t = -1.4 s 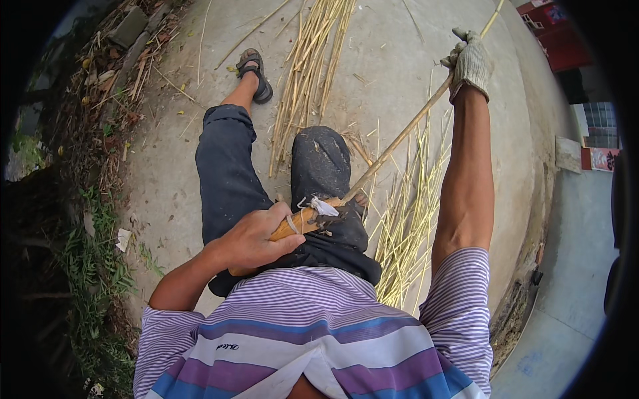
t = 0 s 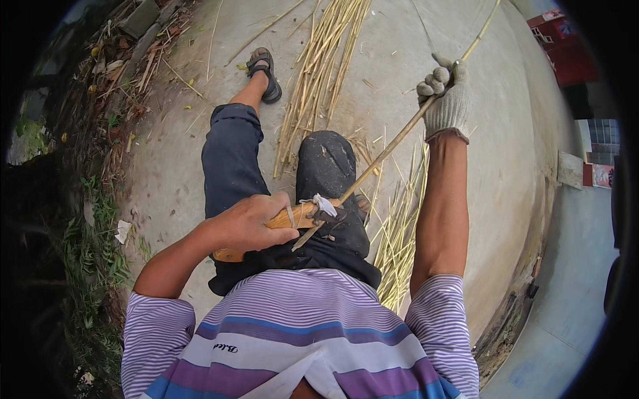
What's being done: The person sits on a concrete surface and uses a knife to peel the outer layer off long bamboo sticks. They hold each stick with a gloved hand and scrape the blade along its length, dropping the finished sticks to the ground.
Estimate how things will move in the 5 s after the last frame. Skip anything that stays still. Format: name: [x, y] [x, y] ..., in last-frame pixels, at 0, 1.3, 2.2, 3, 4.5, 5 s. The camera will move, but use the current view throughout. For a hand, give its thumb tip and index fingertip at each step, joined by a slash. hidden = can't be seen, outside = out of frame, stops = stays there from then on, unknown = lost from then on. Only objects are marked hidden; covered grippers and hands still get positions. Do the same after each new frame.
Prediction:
wooden-handled peeling knife: [287, 219] [318, 55] [346, 102] [355, 139] [351, 121] [263, 42]
long thin bamboo stick: [421, 112] [339, 64] [354, 41] [364, 66] [382, 70] [324, 102]
left hand: [294, 235]/[280, 219] [330, 38]/[326, 45] [359, 82]/[354, 92] [373, 124]/[366, 129] [373, 106]/[363, 115] [271, 26]/[269, 32]
right hand: [456, 60]/[436, 56] [396, 285]/[393, 279] [399, 220]/[391, 218] [395, 197]/[391, 196] [395, 227]/[387, 228] [378, 294]/[376, 291]

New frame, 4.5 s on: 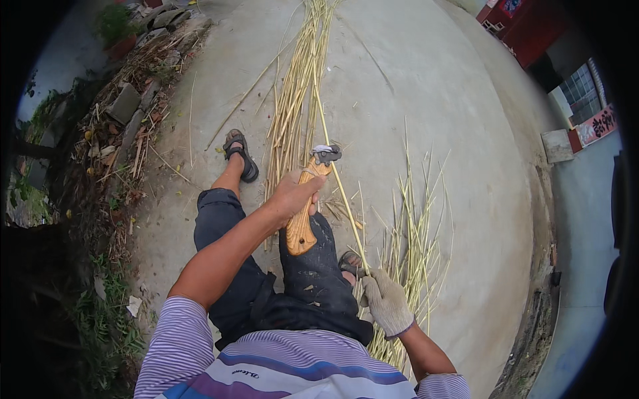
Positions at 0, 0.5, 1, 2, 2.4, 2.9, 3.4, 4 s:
wooden-handled peeling knife: [309, 196] [228, 133] [151, 119] [240, 189] [254, 180] [251, 172] [256, 177] [258, 184]
long thin bamboo stick: [327, 140] [287, 180] [374, 194] hidden hidden hidden hidden hidden
long thin bamboo stick: hidden hidden hidden hidden hidden [285, 86] [309, 80] [318, 91]
left hand: [324, 177]/[318, 187] [231, 116]/[231, 122] [151, 100]/[152, 102] [251, 174]/[249, 176] [261, 165]/[260, 172] [259, 166]/[255, 172] [263, 164]/[259, 173] [263, 169]/[260, 175]
right hand: [367, 280]/[362, 282] [367, 342]/[366, 339] [409, 361]/[409, 360] [401, 389]/[402, 391] [352, 212]/[354, 214] [310, 171]/[318, 170] [331, 165]/[331, 172] [366, 208]/[363, 205]

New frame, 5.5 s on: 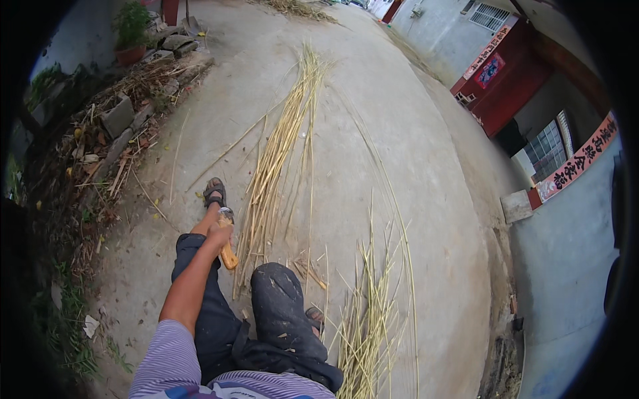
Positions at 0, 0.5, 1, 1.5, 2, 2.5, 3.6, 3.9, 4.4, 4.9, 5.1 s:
wooden-handled peeling knife: [226, 237] [227, 239] [230, 242] [227, 243] [232, 249] [247, 326] [244, 329] [246, 328] [257, 287] [300, 232] [298, 208]
long thin bamboo stick: [402, 227] [405, 278] [372, 356] [438, 250] [412, 238] [329, 212] [310, 228] [298, 237] [298, 224] [337, 223] [356, 234]
left hand: [232, 227]/[227, 229] [233, 228]/[228, 231] [238, 231]/[233, 239] [235, 230]/[231, 236] [240, 237]/[236, 240] [259, 325]/[250, 326] [257, 331]/[250, 331] [261, 335]/[251, 332] [273, 288]/[265, 286] [312, 224]/[308, 228] [310, 201]/[307, 205]
right hand: outside outside [459, 397]/outside outside [390, 358]/[385, 359] [312, 240]/[301, 249] [296, 244]/[280, 247] [298, 238]/[284, 238] [316, 216]/[306, 219] [329, 321]/[321, 325] [359, 391]/[358, 388]

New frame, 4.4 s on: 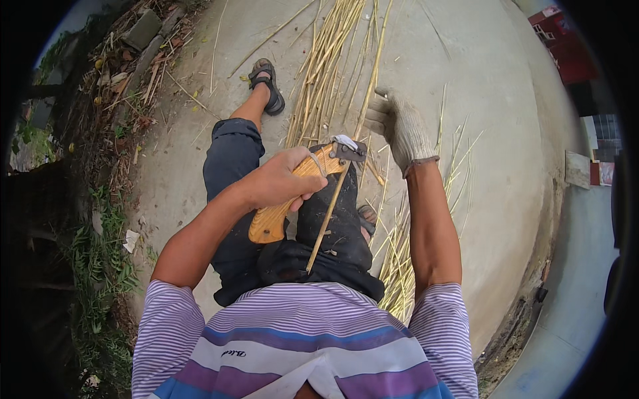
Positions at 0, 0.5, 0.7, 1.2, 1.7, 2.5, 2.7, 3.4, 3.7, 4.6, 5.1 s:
wooden-handled peeling knife: [305, 180] [366, 114] [365, 86] [379, 148] [372, 114] [328, 92] [369, 155] [306, 62] [325, 84] [260, 86] [283, 113]
long thin bamboo stick: [368, 96] [395, 97] [389, 113] [406, 73] [392, 99] [356, 114] [394, 101] [339, 129] [352, 125] [424, 168] hidden
left hand: [325, 182]/[316, 178] [383, 105]/[376, 110] [380, 79]/[376, 83] [394, 133]/[389, 136] [388, 104]/[384, 108] [343, 81]/[339, 85] [389, 146]/[381, 148] [313, 49]/[309, 51] [339, 72]/[335, 77] [274, 70]/[272, 73] [300, 102]/[296, 101]
right hand: [390, 95]/[376, 98] [388, 233]/[377, 236] [396, 325]/[395, 319] [404, 195]/[398, 196] [399, 298]/[392, 294] [390, 320]/[384, 317] [402, 238]/[397, 235] [383, 337]/[382, 331] [387, 322]/[388, 314] [399, 278]/[399, 282] [392, 312]/[394, 313]

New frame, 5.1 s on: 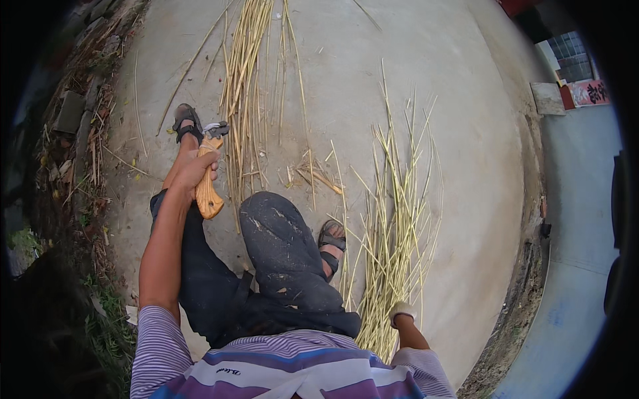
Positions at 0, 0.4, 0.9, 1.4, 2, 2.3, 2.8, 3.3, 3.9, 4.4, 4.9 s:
wooden-handled peeling knife: [208, 171] [231, 170] [235, 166] [228, 173] [219, 174] [222, 172] [222, 173] [215, 179] [204, 191] [212, 204] [243, 275]
long thin bamboo stick: [303, 100] [303, 100] [277, 36] [453, 149] [420, 215] [379, 187] [455, 181] [470, 190] [413, 208] [481, 223] [353, 238]
left hand: [220, 153]/[217, 152] [241, 158]/[239, 161] [241, 151]/[239, 157] [231, 159]/[229, 167] [225, 160]/[224, 168] [226, 158]/[224, 166] [230, 161]/[228, 167] [225, 163]/[223, 170] [212, 174]/[210, 179] [220, 187]/[218, 193] [259, 266]/[254, 263]
right hand: [393, 314]/[396, 313] [307, 173]/[316, 169] [382, 217]/[381, 219] [457, 342]/[465, 336] [433, 365]/[443, 358] [418, 362]/[426, 353] [464, 373]/[466, 369] [454, 317]/[451, 317] [450, 262]/[449, 264] [448, 258]/[438, 257] [372, 180]/[357, 182]

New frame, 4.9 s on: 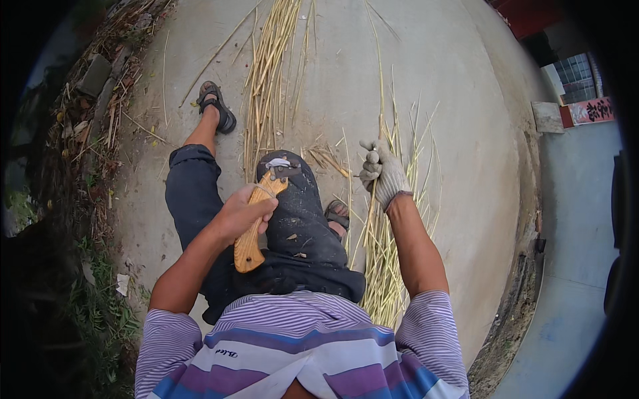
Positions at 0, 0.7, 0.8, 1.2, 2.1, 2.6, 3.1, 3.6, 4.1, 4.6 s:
wooden-handled peeling knife: [259, 212] [268, 252] [266, 249] [257, 237] [277, 180] [315, 115] [339, 137] [274, 81] [331, 145] [334, 163]
long thin bamboo stick: [381, 110] [330, 94] [327, 95] [312, 105] [332, 88] [336, 93] [358, 86] [311, 106] [342, 65] [339, 70]
left hand: [277, 202]/[270, 203] [285, 257]/[272, 254] [283, 253]/[272, 249] [273, 245]/[263, 240] [298, 177]/[289, 174] [327, 101]/[323, 106] [355, 124]/[349, 128] [290, 69]/[287, 74] [345, 127]/[339, 131] [350, 150]/[342, 153]
right hand: [378, 144]/[365, 144] [331, 104]/[315, 104] [329, 105]/[313, 105] [318, 107]/[300, 111] [343, 114]/[333, 122] [353, 223]/[349, 221] [385, 234]/[378, 232] [373, 280]/[366, 277] [367, 189]/[363, 186] [359, 187]/[365, 186]

